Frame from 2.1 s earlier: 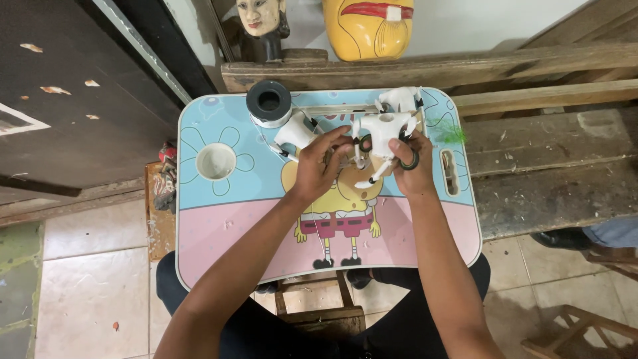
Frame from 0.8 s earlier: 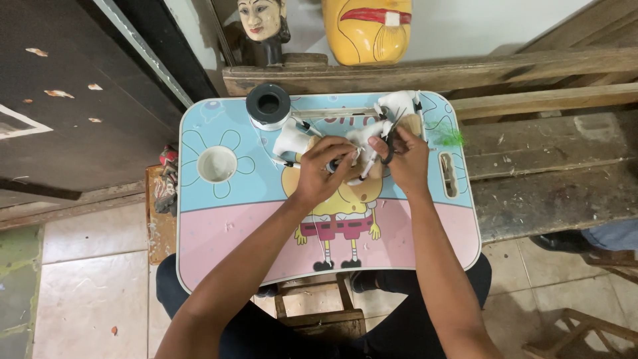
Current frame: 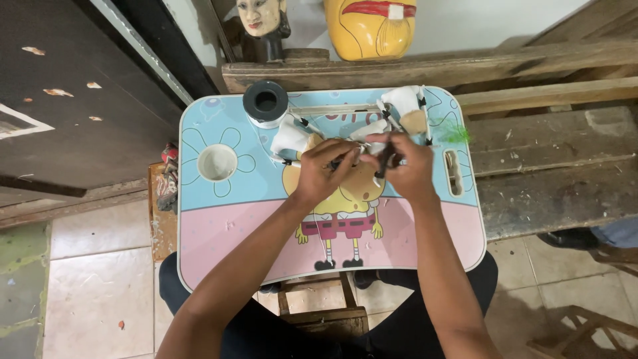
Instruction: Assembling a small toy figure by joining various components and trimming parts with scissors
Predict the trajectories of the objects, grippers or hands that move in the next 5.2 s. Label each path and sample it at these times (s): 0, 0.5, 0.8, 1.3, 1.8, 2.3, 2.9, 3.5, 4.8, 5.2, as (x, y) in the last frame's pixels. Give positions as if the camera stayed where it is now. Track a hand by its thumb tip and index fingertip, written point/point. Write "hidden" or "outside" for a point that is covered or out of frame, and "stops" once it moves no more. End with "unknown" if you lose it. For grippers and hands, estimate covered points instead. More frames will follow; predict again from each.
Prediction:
black-handled scissors: (385, 156) (381, 153) (377, 155) (376, 155) (377, 154) (384, 151) (363, 187) (363, 184) stops
right hand: (359, 158)/(373, 140) (365, 150)/(371, 143) (360, 152)/(368, 146) (361, 153)/(367, 145) (363, 152)/(368, 143) (365, 149)/(375, 134) (349, 194)/(345, 188) (344, 193)/(345, 177) (347, 191)/(349, 173) (345, 193)/(347, 172)

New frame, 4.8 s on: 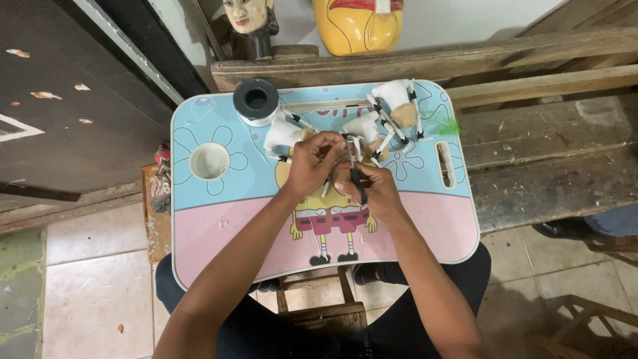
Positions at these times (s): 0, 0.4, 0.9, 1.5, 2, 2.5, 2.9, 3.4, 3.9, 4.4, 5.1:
white toy figure with jointed arms: (364, 132) (364, 131) (364, 132) (364, 134) (365, 134) (364, 140) (364, 140) (366, 141) (363, 145) (358, 150) (355, 145)
black-handled scissors: (356, 177) (356, 176) (361, 179) (399, 170) (387, 172) (381, 177) (383, 176) (379, 180) (366, 189) (394, 173) (381, 144)
left hand: (342, 143)/(345, 143) (343, 144)/(346, 144) (334, 137)/(340, 140) (352, 148)/(352, 153) (356, 155)/(360, 140) (351, 149)/(355, 131) (351, 149)/(357, 134) (353, 151)/(358, 134) (351, 145)/(355, 135) (348, 144)/(350, 143) (348, 144)/(351, 143)
right hand: (340, 186)/(341, 168) (338, 187)/(340, 167) (342, 187)/(344, 166) (377, 162)/(396, 151) (369, 171)/(378, 157) (366, 173)/(370, 166) (370, 171)/(375, 163) (371, 174)/(371, 168) (360, 181)/(357, 174) (376, 166)/(386, 160) (363, 147)/(372, 140)

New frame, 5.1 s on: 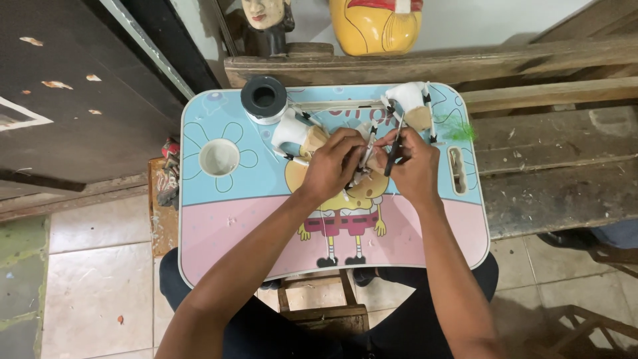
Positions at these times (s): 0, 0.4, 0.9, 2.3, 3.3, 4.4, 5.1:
white toy figure with jointed arms: (369, 148) (369, 148) (367, 144) (366, 144) (358, 137) (358, 142) (361, 146)
black-handled scissors: (396, 148) (395, 142) (396, 136) (419, 136) (381, 144) (399, 152) (399, 152)
left hand: (361, 147)/(365, 146) (361, 146)/(365, 143) (365, 150)/(369, 138) (364, 149)/(364, 136) (371, 171)/(367, 161) (363, 143)/(370, 137) (356, 140)/(355, 141)
right hand: (377, 150)/(386, 143) (378, 145)/(385, 136) (375, 145)/(382, 136) (385, 140)/(400, 129) (366, 165)/(369, 126) (369, 144)/(369, 134) (366, 152)/(367, 141)

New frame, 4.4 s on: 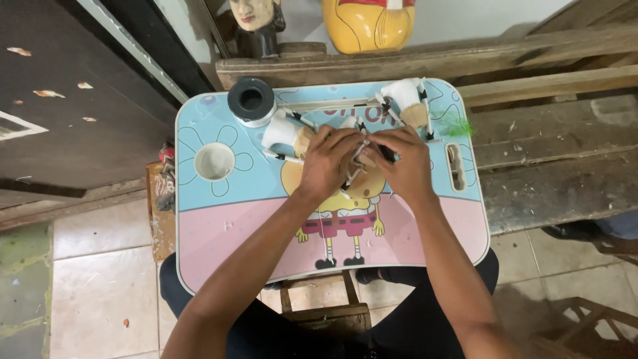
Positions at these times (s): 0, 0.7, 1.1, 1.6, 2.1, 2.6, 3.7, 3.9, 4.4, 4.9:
white toy figure with jointed arms: (354, 143) (358, 146) (358, 145) (356, 143) (354, 143) (361, 150) (360, 161) stops
small white limb piece with black tip: hidden hidden hidden hidden hidden hidden (363, 138) (361, 139) (362, 138) (387, 124)
left hand: (359, 143)/(366, 137) (352, 140)/(351, 141) (350, 139)/(351, 140) (342, 134)/(344, 134) (340, 133)/(339, 108) (356, 144)/(367, 134) (356, 141)/(366, 135) (354, 140)/(362, 136) (358, 140)/(360, 134) (360, 146)/(362, 137)
right hand: (366, 144)/(365, 134) (363, 152)/(363, 141) (364, 152)/(364, 136) (369, 143)/(365, 138) (367, 145)/(365, 139) (367, 148)/(366, 139) (383, 137)/(383, 130) (379, 139)/(379, 132) (368, 141)/(368, 133) (389, 131)/(386, 125)

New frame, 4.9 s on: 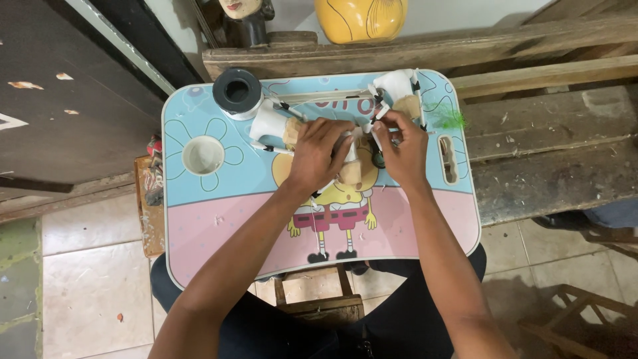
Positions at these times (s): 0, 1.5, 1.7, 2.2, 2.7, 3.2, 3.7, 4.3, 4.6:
white toy figure with jointed arms: (350, 159) (346, 156) (346, 156) (351, 158) (349, 154) (350, 157) (340, 141) (345, 150) (349, 155)
small white limb piece with black tip: (378, 116) (377, 120) (379, 119) (369, 124) (376, 117) (354, 131) hidden hidden hidden
left hand: (350, 139)/(353, 129) (280, 122)/(296, 109) (275, 121)/(292, 109) (344, 145)/(356, 128) (293, 122)/(308, 113) (345, 134)/(347, 128) (300, 122)/(323, 111) (284, 126)/(308, 107) (337, 138)/(340, 120)
right hand: (380, 123)/(377, 117) (379, 122)/(379, 118) (378, 123)/(381, 117) (368, 127)/(369, 122) (376, 123)/(377, 119) (359, 131)/(358, 124) (332, 154)/(329, 151) (315, 159)/(317, 155) (395, 106)/(394, 107)

